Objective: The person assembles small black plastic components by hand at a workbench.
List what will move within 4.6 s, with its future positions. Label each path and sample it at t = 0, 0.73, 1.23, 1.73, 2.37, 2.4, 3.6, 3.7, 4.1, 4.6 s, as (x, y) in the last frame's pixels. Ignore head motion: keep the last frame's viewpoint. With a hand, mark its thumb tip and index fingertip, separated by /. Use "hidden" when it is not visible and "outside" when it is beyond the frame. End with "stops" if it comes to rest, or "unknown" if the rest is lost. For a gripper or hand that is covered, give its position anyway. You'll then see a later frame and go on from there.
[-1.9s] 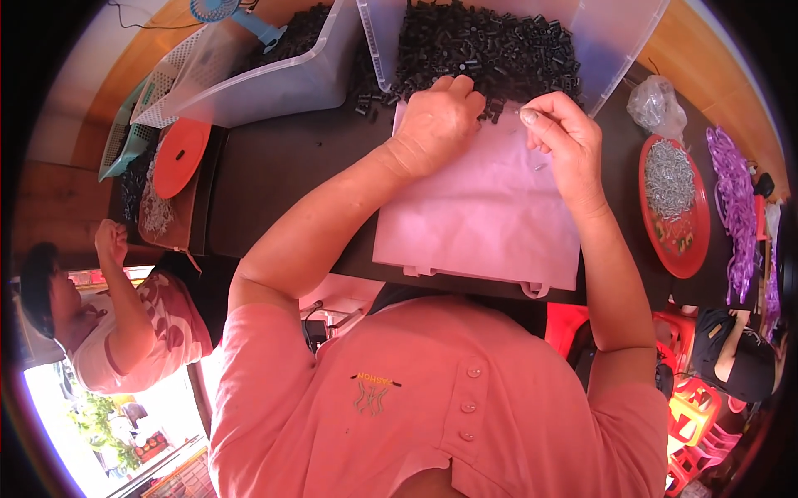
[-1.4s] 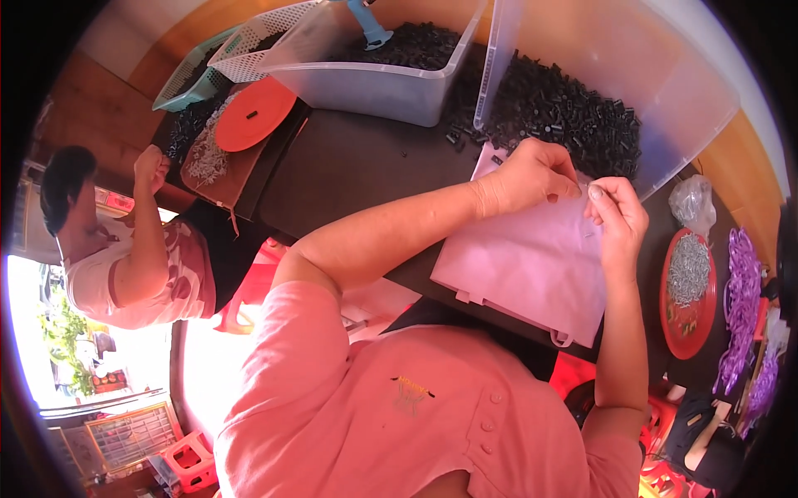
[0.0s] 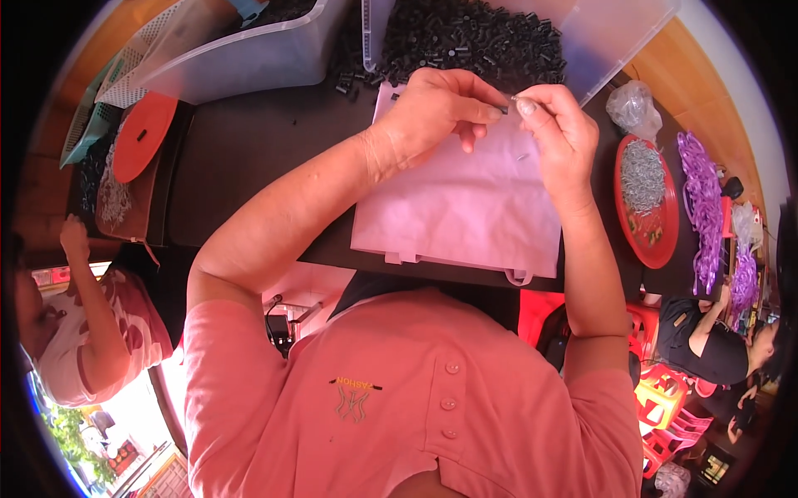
small black plastic housing: (503, 110) (496, 96) (501, 106) (492, 115) (491, 79) (486, 69) (462, 98) (462, 99) (462, 103) (466, 105)
left hand: (495, 110)/(502, 106) (490, 100)/(495, 99) (494, 113)/(496, 107) (486, 122)/(491, 110) (481, 79)/(483, 81) (477, 70)/(480, 72) (457, 100)/(464, 101) (457, 102)/(462, 102) (459, 105)/(462, 103) (460, 107)/(468, 106)
right hand: (522, 104)/(522, 105) (515, 106)/(514, 108) (514, 110)/(518, 106) (508, 123)/(516, 120) (508, 104)/(513, 95) (511, 103)/(516, 93) (486, 109)/(485, 102) (487, 110)/(483, 103) (492, 110)/(485, 102) (490, 98)/(485, 90)

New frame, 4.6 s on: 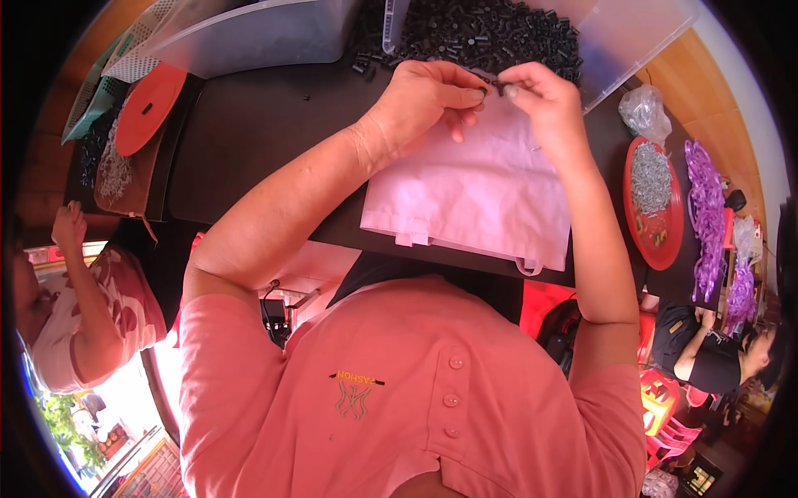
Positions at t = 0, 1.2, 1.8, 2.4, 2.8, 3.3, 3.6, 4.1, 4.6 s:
left hand: (477, 93)/(485, 93) (479, 97)/(481, 95) (482, 86)/(483, 86) (492, 97)/(496, 103) (499, 92)/(505, 108) outside (490, 84)/(493, 77) (513, 79)/(507, 85) (419, 51)/(415, 57)
right hand: (506, 88)/(502, 80) (494, 90)/(486, 78) (483, 102)/(487, 72) (489, 105)/(501, 89) (491, 109)/(511, 96) (567, 56)/(570, 50) (553, 68)/(545, 67) (530, 76)/(518, 67) (531, 73)/(522, 63)

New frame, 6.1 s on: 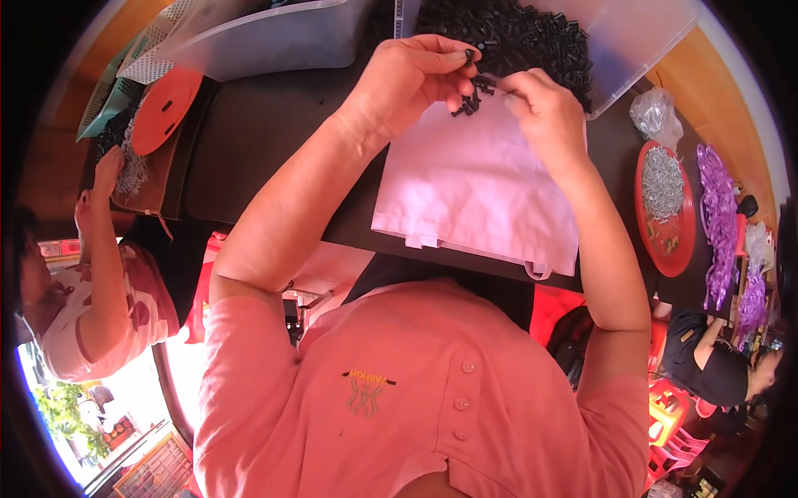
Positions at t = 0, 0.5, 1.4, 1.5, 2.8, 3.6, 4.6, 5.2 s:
small black plastic housing: (470, 55) (485, 79) (489, 93) (494, 91) (498, 97) (503, 92) (512, 99) (526, 112)
left hand: (459, 52)/(474, 58) (477, 78)/(491, 81) (482, 91)/(489, 94) (486, 94)/(491, 94) (494, 100)/(494, 103) (495, 94)/(499, 98) (505, 99)/(508, 103) (511, 98)/(522, 109)
right hand: (512, 96)/(505, 87) (509, 96)/(507, 92) (505, 92)/(502, 87) (506, 94)/(507, 87) (509, 96)/(504, 85) (512, 86)/(507, 81) (505, 110)/(514, 88) (517, 114)/(533, 98)

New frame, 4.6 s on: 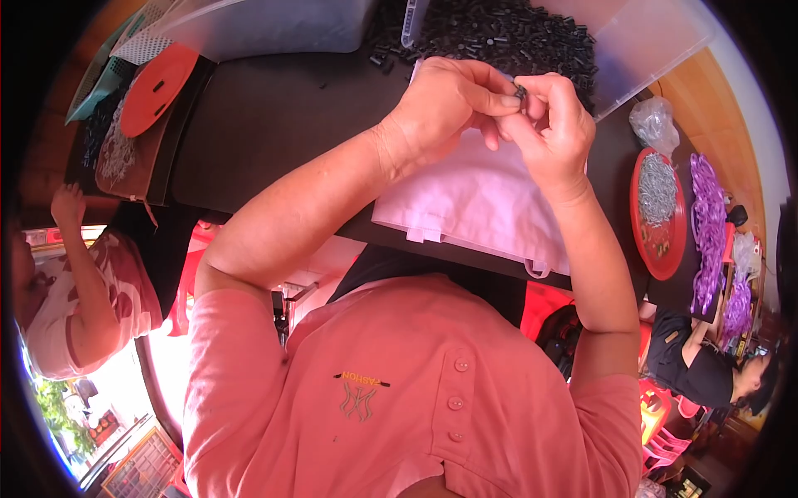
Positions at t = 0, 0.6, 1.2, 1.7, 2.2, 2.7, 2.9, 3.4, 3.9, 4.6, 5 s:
small black plastic housing: (520, 96) (535, 110) hidden hidden hidden hidden hidden hidden hidden hidden hidden
small metal spring: hidden hidden hidden hidden hidden (518, 87) (511, 92) (510, 100) (520, 91) (511, 102) (507, 102)
left hand: (514, 96)/(516, 100) (520, 95)/(530, 107) outside (461, 86)/(462, 77) (453, 90)/(449, 83) (487, 84)/(488, 91) (494, 88)/(496, 96) (500, 110)/(500, 102) (501, 103)/(503, 98) (495, 97)/(500, 98) (492, 97)/(500, 101)
right hand: (512, 106)/(524, 86) (525, 112)/(544, 97) (553, 86)/(570, 62) (544, 97)/(546, 89) (552, 121)/(548, 114) (531, 90)/(523, 83) (520, 96)/(517, 91) (522, 104)/(521, 103) (535, 93)/(534, 92) (521, 106)/(522, 98) (519, 105)/(519, 97)

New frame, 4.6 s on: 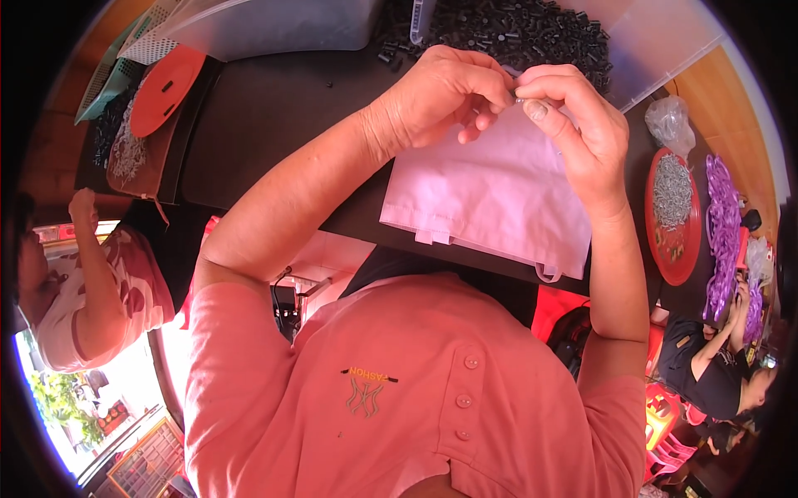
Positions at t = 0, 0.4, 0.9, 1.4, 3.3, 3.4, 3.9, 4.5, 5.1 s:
small black plastic housing: hidden hidden (511, 74) (512, 77) (483, 63) (486, 68) (488, 79) (504, 98) (490, 80)
small metal spring: (520, 100) (516, 100) (498, 105) (517, 89) hidden hidden hidden hidden hidden
left hand: (504, 94)/(510, 96) (502, 94)/(510, 98) (499, 71)/(507, 71) (502, 72)/(502, 70) (475, 64)/(477, 64) (478, 70)/(480, 69) (481, 81)/(481, 78) (500, 104)/(500, 99) (486, 85)/(486, 82)
right hand: (531, 104)/(532, 95) (528, 102)/(528, 95) (511, 110)/(513, 104) (529, 93)/(528, 89) (508, 102)/(505, 97) (526, 111)/(519, 103) (529, 117)/(517, 107) (518, 104)/(518, 99) (505, 135)/(504, 130)

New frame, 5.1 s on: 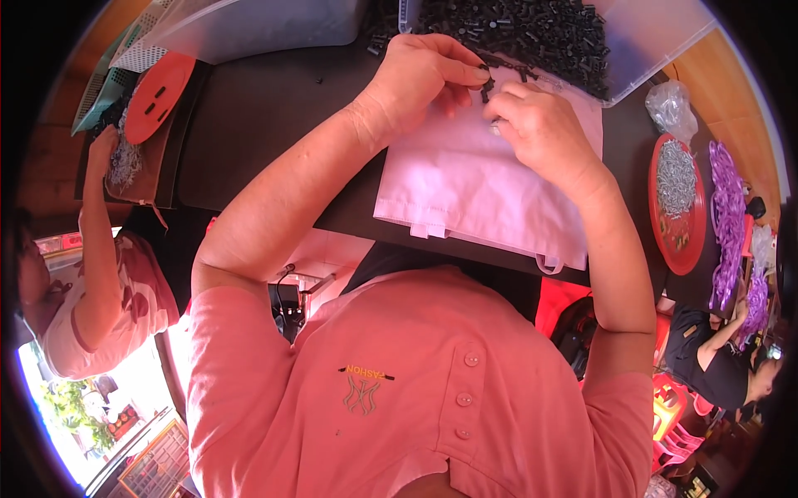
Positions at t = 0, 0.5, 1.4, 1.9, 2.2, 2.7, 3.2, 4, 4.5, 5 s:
small black plastic housing: (484, 68) (483, 69) (501, 81) (502, 82) (505, 81) (504, 87) (504, 87) (505, 87) (503, 78) (512, 83)
small black plastic plunger: (494, 123) (511, 111) (513, 75) (505, 73) (508, 73) (506, 77) (507, 78) (508, 80) (504, 71) (515, 75)
left hand: (480, 73)/(480, 70) (478, 73)/(480, 71) (499, 88)/(497, 84) (503, 90)/(499, 86) (503, 89)/(500, 85) (501, 95)/(502, 91) (502, 99)/(499, 91) (499, 93)/(500, 87) (494, 81)/(495, 78) (506, 89)/(506, 87)
right hand: (501, 124)/(501, 119) (525, 112)/(517, 104) (519, 72)/(515, 65) (511, 77)/(510, 71) (517, 73)/(511, 68) (513, 80)/(511, 80) (507, 85)/(517, 87) (513, 80)/(510, 80) (488, 104)/(505, 69) (498, 94)/(518, 69)

